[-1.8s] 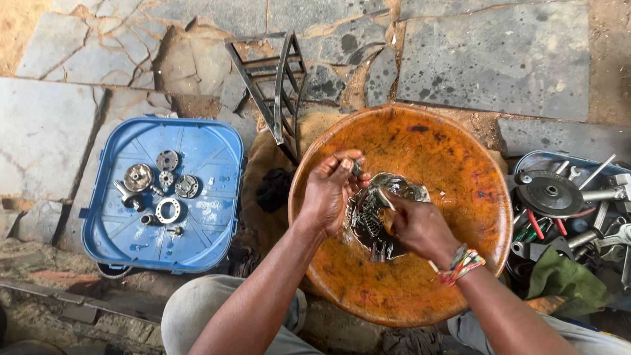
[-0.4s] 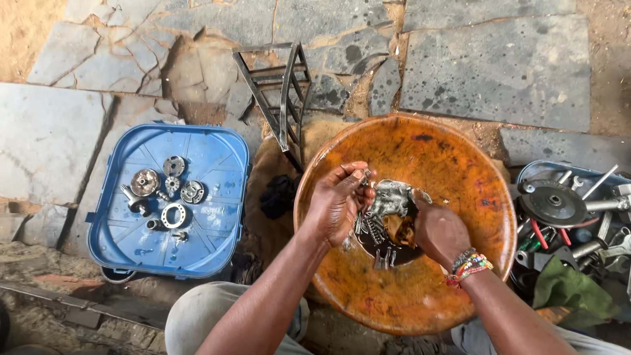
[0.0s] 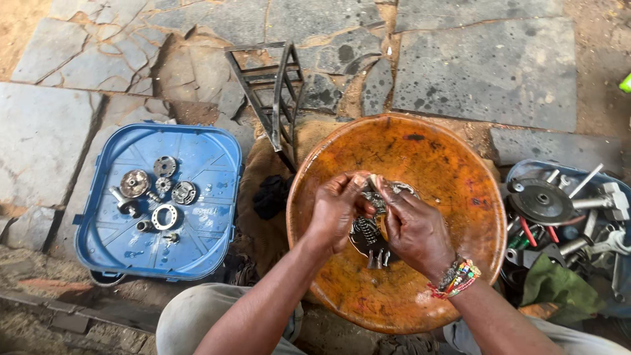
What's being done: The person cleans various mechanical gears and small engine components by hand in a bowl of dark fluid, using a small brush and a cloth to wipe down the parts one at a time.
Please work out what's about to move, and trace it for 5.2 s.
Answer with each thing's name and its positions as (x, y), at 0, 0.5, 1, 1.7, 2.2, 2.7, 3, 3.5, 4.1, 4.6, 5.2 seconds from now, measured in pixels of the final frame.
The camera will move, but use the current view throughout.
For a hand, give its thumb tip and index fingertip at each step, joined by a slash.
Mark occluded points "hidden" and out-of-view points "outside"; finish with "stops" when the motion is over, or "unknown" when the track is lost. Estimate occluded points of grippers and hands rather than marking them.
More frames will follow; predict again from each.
white toothbrush: (378, 184) (380, 190) (378, 188) (378, 191) (361, 201) (381, 204) (360, 187) (372, 189) (406, 198) (379, 190) (386, 207)
small cylindrical metal gear sleeve: (366, 187) (361, 178) (366, 186) (364, 181) (358, 176) (353, 180) (357, 183) (365, 189) (376, 196) (365, 189) (347, 178)
left hand: (358, 184)/(364, 176) (355, 177)/(363, 172) (374, 194)/(376, 174) (352, 178)/(363, 169) (349, 176)/(355, 166) (342, 170)/(352, 177) (356, 183)/(360, 192) (357, 180)/(359, 182) (381, 205)/(379, 193) (371, 197)/(368, 182) (355, 184)/(346, 173)
right hand: (390, 209)/(377, 176) (394, 214)/(383, 190) (392, 216)/(380, 188) (394, 209)/(380, 199) (378, 220)/(361, 199) (398, 224)/(383, 205) (382, 216)/(365, 194) (388, 218)/(377, 195) (427, 210)/(406, 191) (394, 216)/(382, 192) (404, 223)/(381, 202)

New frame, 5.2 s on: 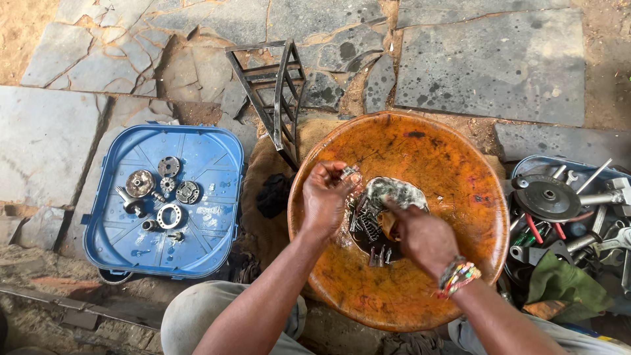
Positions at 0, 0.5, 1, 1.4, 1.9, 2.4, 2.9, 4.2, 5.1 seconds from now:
white toothbrush: (389, 202) (373, 179) (381, 187) (384, 187) (402, 185) (397, 193) (410, 193) (394, 195) (396, 200)
small cylindrical metal gear sleeve: (349, 173) (359, 187) (371, 190) (371, 193) (368, 184) (374, 195) (374, 192) hidden hidden
left hand: (357, 179)/(348, 168) (372, 193)/(370, 178) (364, 187)/(374, 179) (358, 183)/(372, 177) (374, 197)/(374, 177) (374, 195)/(383, 183) (365, 189)/(380, 179) (382, 205)/(387, 191) (372, 212)/(391, 185)
right hand: (408, 219)/(385, 197) (394, 202)/(380, 186) (408, 210)/(385, 187) (418, 209)/(391, 190) (409, 189)/(400, 180) (408, 202)/(404, 196) (419, 198)/(416, 192) (400, 198)/(394, 195) (409, 203)/(402, 197)

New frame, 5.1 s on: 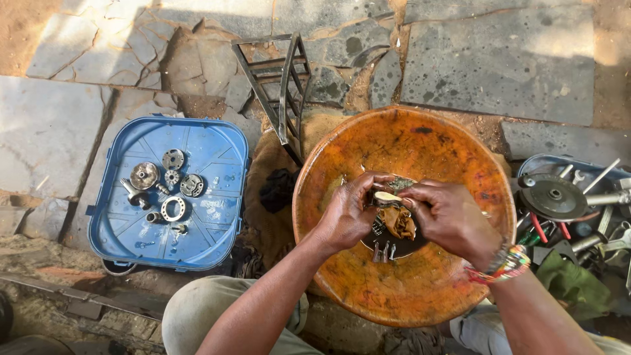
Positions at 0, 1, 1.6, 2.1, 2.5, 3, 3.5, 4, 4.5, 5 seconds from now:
white toothbrush: (397, 199) (392, 202) (387, 244) stops
small cylindrical metal gear sleeve: hidden (369, 185) (365, 186) (365, 186) (364, 187) (370, 192) (391, 194) (397, 197) (364, 189) (333, 192)
small brown cloth: (397, 221) (397, 221) (413, 194) (413, 195) (404, 217) (409, 196) (364, 194) (389, 199) (367, 203) (333, 200)
left hand: (374, 211)/(392, 184) (361, 179)/(365, 169) (358, 179)/(364, 175) (359, 179)/(363, 175) (358, 180)/(360, 177) (360, 183)/(367, 182) (388, 200)/(394, 192) (386, 191)/(400, 192) (366, 198)/(365, 182) (327, 201)/(324, 194)
right hand: (411, 202)/(403, 196) (404, 211)/(394, 209) (416, 193)/(415, 181) (433, 193)/(426, 180) (411, 229)/(407, 205) (432, 181)/(415, 180) (380, 189)/(377, 186) (426, 173)/(409, 172) (369, 197)/(372, 184) (341, 199)/(343, 187)

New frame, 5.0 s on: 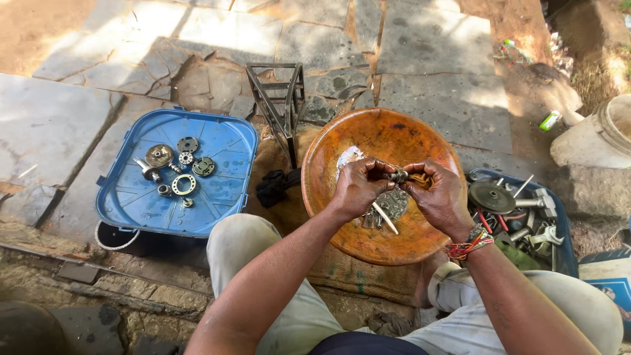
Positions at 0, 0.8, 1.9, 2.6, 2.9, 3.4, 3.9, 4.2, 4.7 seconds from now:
white toothbrush: (384, 215) (384, 215) (384, 215) (384, 215) (384, 215) (384, 215) (513, 203) (545, 190) (526, 183)
small cylindrical metal gear sleeve: (398, 177) (407, 173) (244, 149) (255, 150) (261, 151) stops
small brown cloth: (420, 180) (448, 183) hidden (530, 217) (470, 226) hidden hidden hidden hidden
metal coil spring: hidden hidden hidden hidden hidden hidden hidden (444, 161) (452, 172)
left hand: (388, 184)/(388, 176) (419, 179)/(416, 170) (250, 152)/(245, 147) (307, 136)/(302, 117) (445, 201)/(463, 197) (424, 210)/(438, 190) (429, 203)/(441, 185) (444, 159)/(452, 147) (443, 147)/(456, 158)
right hand: (404, 185)/(408, 175) (432, 187)/(437, 162) (470, 200)/(483, 192) (512, 209)/(502, 203) (452, 232)/(464, 225) (476, 207)/(496, 192) (485, 227)/(485, 239) (488, 221)/(483, 189) (484, 221)/(474, 200)

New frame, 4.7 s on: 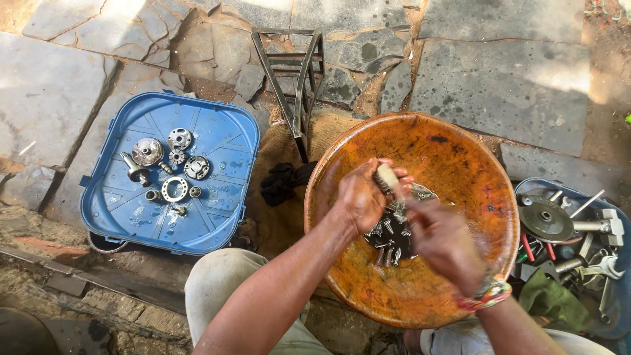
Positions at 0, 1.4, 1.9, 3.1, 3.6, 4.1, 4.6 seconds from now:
white toothbrush: (398, 192) (402, 200) (384, 214) (398, 208) (413, 210) (419, 202) (417, 198)
metal coil spring: (381, 178) (389, 188) (373, 194) (390, 192) (408, 183) (403, 168) (409, 169)
left hand: (369, 157)/(382, 165) (368, 156)/(400, 165) (338, 146)/(398, 154) (397, 171)/(397, 164) (399, 176)/(403, 169) (407, 176)/(407, 168) (402, 171)/(407, 163)
right hand: (414, 219)/(403, 201) (417, 220)/(409, 213) (400, 236)/(394, 242) (402, 221)/(392, 208) (417, 209)/(401, 204) (423, 202)/(411, 198) (419, 206)/(404, 205)

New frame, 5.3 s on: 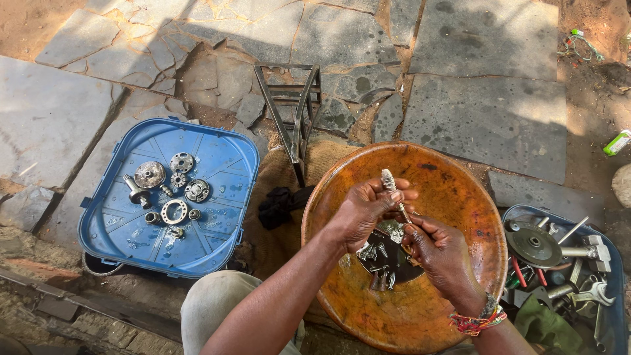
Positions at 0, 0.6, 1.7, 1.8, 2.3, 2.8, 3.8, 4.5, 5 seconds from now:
left hand: (399, 197)/(399, 189) (402, 194)/(393, 192) (396, 193)/(393, 185) (397, 192)/(390, 186) (401, 199)/(388, 194) (405, 206)/(395, 195) (404, 198)/(406, 188) (395, 188)/(389, 185) (382, 177)/(384, 175)

